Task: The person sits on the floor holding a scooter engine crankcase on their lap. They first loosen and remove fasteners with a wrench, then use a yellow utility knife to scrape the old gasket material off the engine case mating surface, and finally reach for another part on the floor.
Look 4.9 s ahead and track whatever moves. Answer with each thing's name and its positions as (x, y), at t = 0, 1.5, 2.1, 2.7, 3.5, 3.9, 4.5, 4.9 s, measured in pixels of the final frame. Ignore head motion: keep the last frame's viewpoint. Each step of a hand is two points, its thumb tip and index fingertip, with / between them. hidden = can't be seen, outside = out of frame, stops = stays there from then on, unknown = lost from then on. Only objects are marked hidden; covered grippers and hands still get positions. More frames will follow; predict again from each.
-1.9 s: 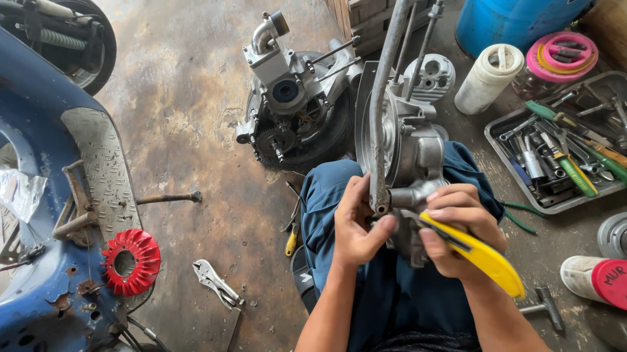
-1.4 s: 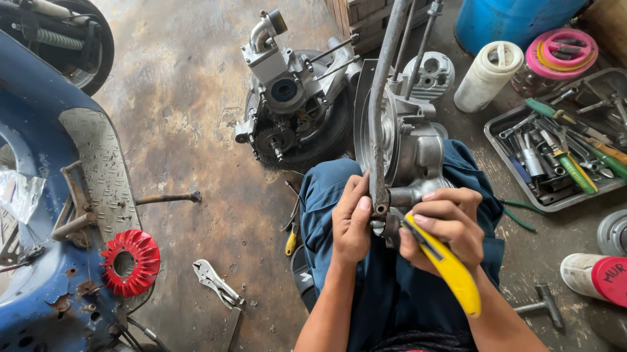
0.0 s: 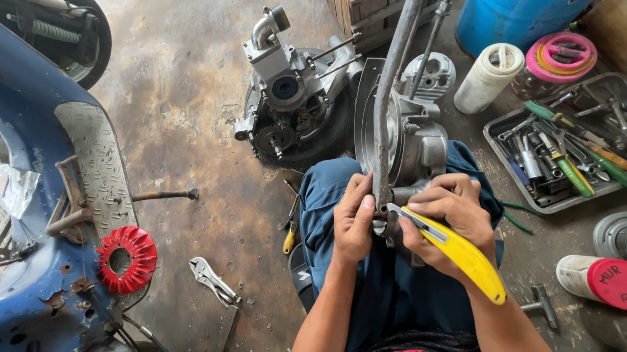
yellow utility knife: (455, 249) (458, 251) (455, 251) (458, 254) (443, 260) (436, 264) (445, 267) (442, 264)
right hand: (397, 217)/(406, 208) (400, 219)/(410, 213) (397, 221)/(407, 214) (402, 222)/(413, 218) (402, 216)/(411, 222) (397, 214)/(409, 226) (404, 218)/(420, 227) (402, 215)/(417, 226)

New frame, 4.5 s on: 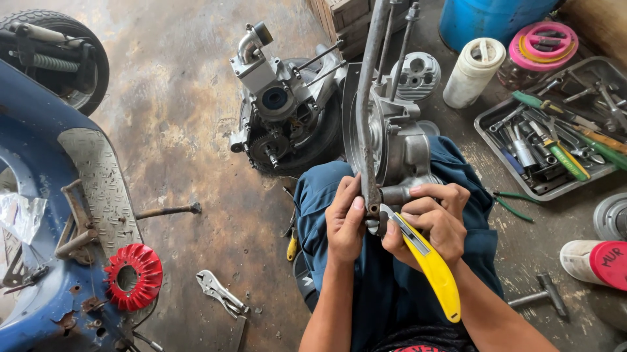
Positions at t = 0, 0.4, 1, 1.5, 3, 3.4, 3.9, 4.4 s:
yellow utility knife: (428, 260) (425, 257) (464, 258) (469, 249) (470, 247) (466, 245) (444, 247) (422, 246)
left hand: (361, 199)/(366, 169) (359, 199)/(364, 169) (360, 211)/(360, 166) (381, 208)/(359, 164) (351, 191)/(376, 170) (356, 191)/(378, 169) (365, 197)/(377, 170) (360, 194)/(376, 170)
right hand: (387, 215)/(403, 223) (384, 212)/(400, 222) (427, 223)/(429, 216) (438, 216)/(441, 209) (431, 209)/(436, 200) (424, 207)/(431, 202) (395, 214)/(408, 209) (380, 209)/(387, 205)

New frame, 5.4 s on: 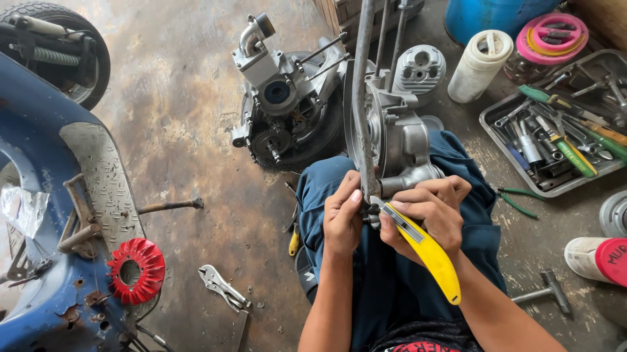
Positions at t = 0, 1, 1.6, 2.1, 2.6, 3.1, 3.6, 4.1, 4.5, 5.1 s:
yellow utility knife: (424, 246) (431, 245) (421, 240) (424, 239) (421, 243) (422, 245) (424, 246) (444, 251) (451, 247) (432, 245)
left hand: (358, 193)/(375, 169) (348, 187)/(368, 168) (358, 188)/(367, 165) (360, 187)/(371, 164) (360, 188)/(371, 165) (360, 188)/(371, 165) (359, 188)/(370, 164) (361, 190)/(375, 169) (373, 189)/(374, 168) (358, 189)/(374, 168)
right hand: (381, 210)/(389, 205) (383, 210)/(397, 206) (379, 202)/(381, 201) (381, 204)/(384, 201) (379, 207)/(385, 204) (380, 207)/(389, 204) (382, 204)/(390, 203) (397, 213)/(405, 207) (412, 210)/(423, 203) (386, 209)/(393, 204)

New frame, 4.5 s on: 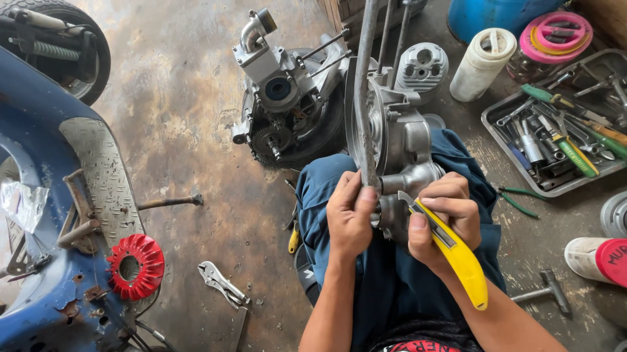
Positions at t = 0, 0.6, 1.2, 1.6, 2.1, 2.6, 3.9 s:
yellow utility knife: (454, 247) (434, 245) (443, 237) (444, 233) stops
left hand: (375, 188)/(376, 167) (361, 188)/(376, 167) (359, 190)/(376, 167) (360, 189)/(375, 166) (360, 189)/(376, 166) (361, 189)/(376, 166) (355, 184)/(374, 172)
right hand: (414, 209)/(425, 202) (389, 209)/(395, 203) (393, 209)/(393, 206) (394, 208)/(395, 204) (394, 208)/(395, 201) (394, 206)/(396, 200) (394, 208)/(404, 202)

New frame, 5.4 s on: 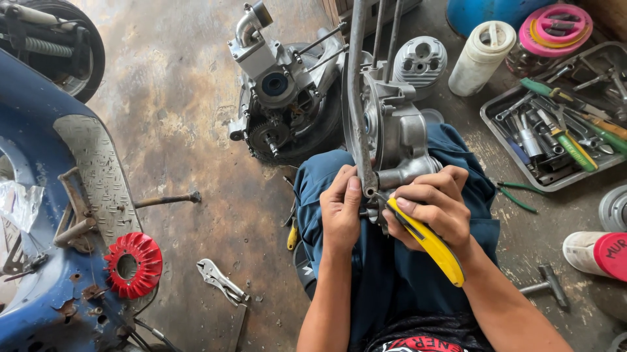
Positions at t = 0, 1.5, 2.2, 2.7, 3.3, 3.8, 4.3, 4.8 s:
yellow utility knife: (427, 238) (416, 246) (447, 242) (444, 248) (452, 247) stops
left hand: (357, 179)/(371, 161) (359, 178)/(376, 161) (354, 176)/(377, 160) (348, 175)/(378, 173) (356, 169)/(381, 176) (359, 169)/(381, 175) (374, 172)/(381, 173) (372, 171)/(382, 172)
right hand: (382, 207)/(391, 205) (379, 211)/(391, 211) (413, 207)/(426, 202) (415, 216)/(432, 210) (416, 214)/(433, 208) (419, 212)/(434, 206) (420, 207)/(435, 201) (417, 207)/(431, 201)

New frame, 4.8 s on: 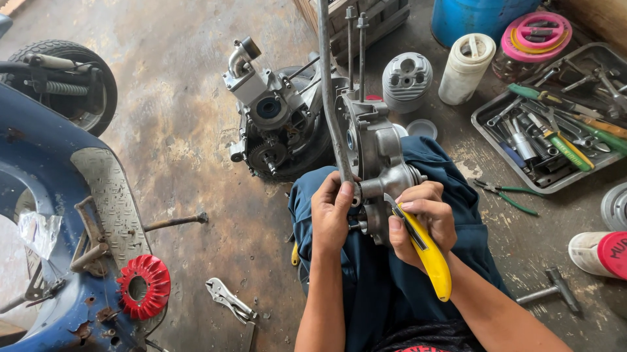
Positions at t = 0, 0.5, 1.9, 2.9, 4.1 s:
silver crankcase half with kick-start lever: (376, 159) (376, 158) (374, 161) (378, 162) (377, 176)
left hand: (350, 183)/(361, 183) (349, 183)/(360, 183) (346, 182)/(356, 184) (372, 185)/(364, 179) (340, 181)/(359, 191)

